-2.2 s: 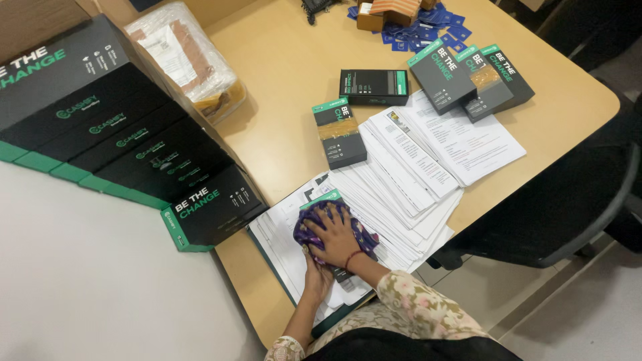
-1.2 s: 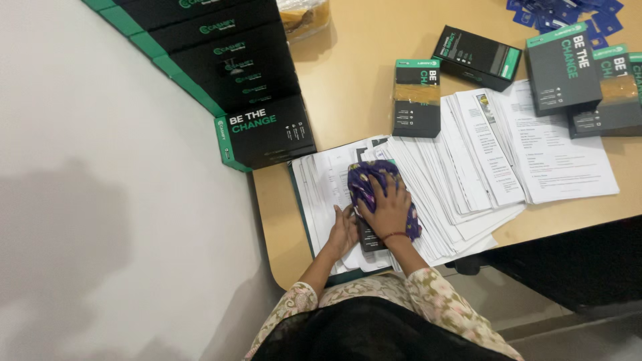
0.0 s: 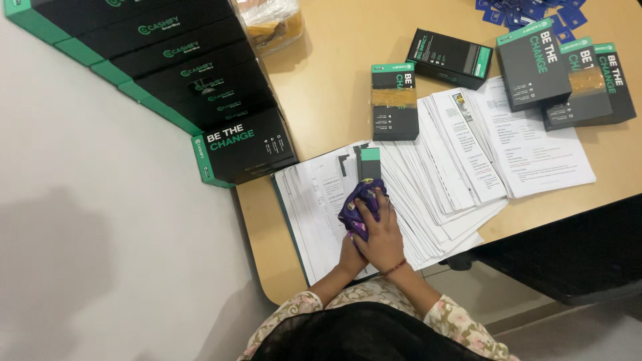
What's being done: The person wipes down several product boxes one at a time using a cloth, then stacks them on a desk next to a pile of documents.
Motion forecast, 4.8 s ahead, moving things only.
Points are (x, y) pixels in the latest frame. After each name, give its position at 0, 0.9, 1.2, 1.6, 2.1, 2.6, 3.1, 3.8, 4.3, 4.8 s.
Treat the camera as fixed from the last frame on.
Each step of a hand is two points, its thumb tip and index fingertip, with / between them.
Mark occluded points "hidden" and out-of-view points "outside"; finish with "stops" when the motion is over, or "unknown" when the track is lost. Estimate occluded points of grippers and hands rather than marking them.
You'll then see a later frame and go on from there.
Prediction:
black and green Cashify box: (370, 194) (372, 193) (371, 199) (371, 192) (371, 204) (374, 228) (359, 217) (360, 220) (362, 230) (358, 227)
purple floral cloth: (363, 207) (365, 194) (362, 149) (362, 199) (368, 163) (403, 242) (358, 218) (357, 214) (363, 230) (357, 224)
left hand: (381, 242)/(374, 219) (382, 241)/(366, 217) (385, 244)/(356, 200) (381, 242)/(370, 219) (378, 247)/(352, 199) (387, 254)/(353, 197) (382, 263)/(362, 210) (378, 260)/(369, 218) (378, 262)/(354, 212) (381, 264)/(370, 223)
right hand: (353, 234)/(356, 200) (354, 223)/(355, 190) (352, 176)/(354, 146) (353, 231)/(352, 201) (360, 163)/(368, 133) (415, 244)/(411, 213) (347, 220)/(344, 183) (352, 244)/(349, 205) (359, 262)/(359, 221) (355, 258)/(350, 217)

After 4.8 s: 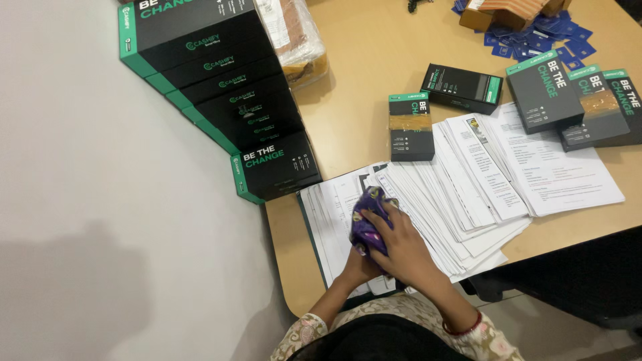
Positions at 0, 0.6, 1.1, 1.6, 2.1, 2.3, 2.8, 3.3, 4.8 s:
purple floral cloth: (371, 220) (378, 216) (368, 212) (377, 225) (376, 208) (383, 206) (389, 254) (358, 224) (365, 210)
left hand: (397, 267)/(385, 227) (400, 272)/(376, 221) (399, 271)/(375, 221) (401, 277)/(393, 234) (406, 269)/(389, 221) (412, 270)/(393, 219) (352, 211)/(340, 188) (349, 211)/(356, 202) (391, 256)/(381, 212)
right hand: (370, 252)/(364, 212) (368, 214)/(375, 189) (360, 203)/(368, 181) (371, 250)/(383, 213) (370, 229)/(383, 187) (380, 230)/(389, 190) (390, 286)/(395, 256) (358, 249)/(353, 212) (363, 227)/(358, 186)

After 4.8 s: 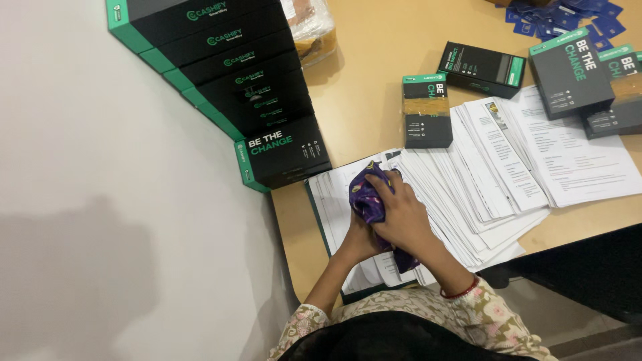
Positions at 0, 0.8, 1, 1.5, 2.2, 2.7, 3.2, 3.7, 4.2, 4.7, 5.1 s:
black and green Cashify box: (378, 213) (361, 216) (361, 215) (358, 211) (364, 213) (354, 215) (346, 224) (367, 260) (358, 257) (330, 230) (331, 224)
purple floral cloth: (375, 203) (358, 205) (358, 209) (354, 208) (359, 203) (351, 213) (372, 232) (391, 231) (393, 269) (376, 255) (385, 242)
left hand: (398, 248)/(389, 204) (379, 248)/(367, 217) (381, 248)/(361, 209) (380, 248)/(358, 206) (383, 252)/(368, 216) (376, 252)/(365, 222) (351, 236)/(344, 203) (329, 227)/(366, 225) (324, 236)/(350, 240) (294, 215)/(325, 206) (300, 225)/(327, 212)
right hand: (372, 219)/(368, 177) (362, 226)/(352, 191) (362, 212)/(357, 176) (352, 206)/(349, 176) (362, 218)/(356, 180) (348, 201)/(347, 175) (366, 218)/(368, 202) (383, 212)/(389, 185) (390, 282)/(394, 268) (377, 250)/(372, 243) (388, 239)/(382, 234)

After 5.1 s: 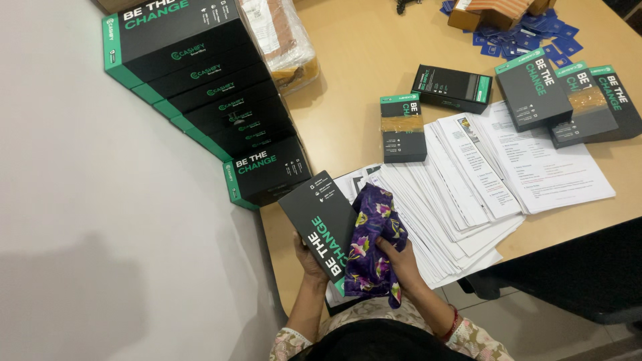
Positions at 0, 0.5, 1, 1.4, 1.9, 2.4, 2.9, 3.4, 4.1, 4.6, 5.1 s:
black and green Cashify box: (324, 229) (306, 208) (330, 202) (339, 214) (387, 235) (352, 204) (374, 218) (378, 219) (366, 209) (390, 240) (354, 211)
purple floral cloth: (375, 243) (372, 246) (373, 257) (418, 216) (407, 192) (396, 267) (432, 252) (438, 243) (418, 224) (432, 229) (397, 274)
left hand: (295, 230)/(320, 217) (281, 222)/(297, 204) (350, 225)/(327, 207) (322, 214)/(336, 204) (370, 221)/(392, 218) (368, 234)/(362, 211) (347, 232)/(373, 224) (346, 214)/(378, 208) (344, 215)/(370, 207) (357, 223)/(383, 222) (321, 210)/(344, 202)
right hand: (377, 240)/(373, 236) (380, 240)/(372, 238) (381, 237)/(365, 242) (404, 232)/(416, 216) (391, 223)/(413, 192) (412, 232)/(389, 236) (443, 229)/(417, 228) (436, 242)/(435, 234) (422, 244)/(424, 229) (425, 243)/(421, 226) (405, 256)/(386, 248)

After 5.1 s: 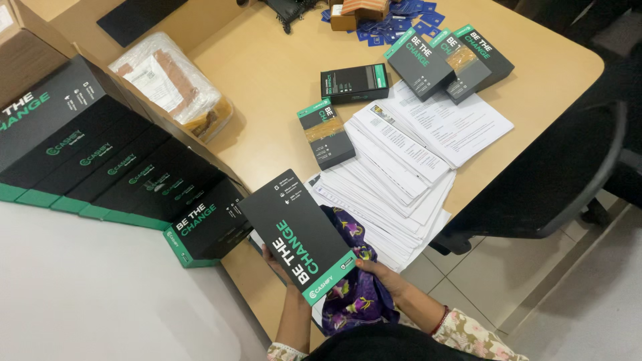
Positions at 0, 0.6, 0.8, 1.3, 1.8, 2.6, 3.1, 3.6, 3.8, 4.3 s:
black and green Cashify box: (298, 236) (294, 232) (290, 228) (330, 238) (326, 245) (291, 247) (351, 269) (354, 270) (355, 267) (351, 233)
purple floral cloth: (357, 281) (362, 250) (361, 281) (368, 278) (333, 230) (334, 239) (346, 223) (347, 201) (355, 203) (361, 293)
left hand: (267, 247)/(286, 231) (262, 243)/(283, 223) (275, 251)/(286, 227) (339, 264)/(331, 245) (311, 253)/(328, 238) (266, 249)/(286, 228) (325, 250)/(347, 245) (341, 254)/(353, 242) (350, 258)/(352, 232) (362, 261)/(321, 213)
right hand: (356, 262)/(342, 259) (366, 233)/(349, 243) (361, 234)/(342, 242) (394, 218)/(364, 226) (335, 274)/(325, 236) (345, 291)/(335, 276) (349, 286)/(336, 253) (353, 242)/(347, 221) (367, 208)/(358, 197) (355, 238)/(341, 230)

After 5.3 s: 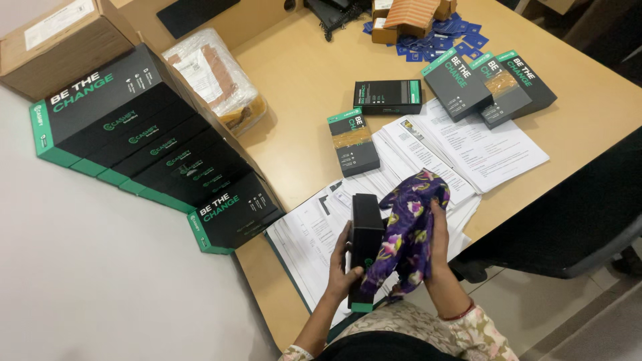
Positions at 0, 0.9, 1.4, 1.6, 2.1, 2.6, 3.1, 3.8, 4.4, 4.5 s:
black and green Cashify box: (365, 251) (379, 267) (327, 233) (321, 229) (365, 264) (358, 254) (337, 249) (365, 267) (359, 276) (345, 272)
purple floral cloth: (407, 229) (378, 215) (342, 264) (348, 270) (392, 231) (403, 234) (352, 249) (401, 203) (411, 279) (401, 271)
left hand: (365, 269)/(349, 222) (378, 263)/(357, 226) (309, 230)/(338, 223) (295, 226)/(324, 218) (346, 260)/(364, 247) (332, 241)/(359, 236) (315, 240)/(341, 228) (351, 272)/(361, 237) (321, 263)/(347, 259) (315, 260)/(341, 256)
right hand: (431, 203)/(411, 199) (376, 219)/(374, 197) (345, 302)/(347, 295) (355, 298)/(359, 297) (400, 223)/(398, 205) (400, 225)/(391, 214) (358, 279)/(364, 242) (412, 190)/(417, 180) (384, 227)/(387, 208) (376, 256)/(370, 237)

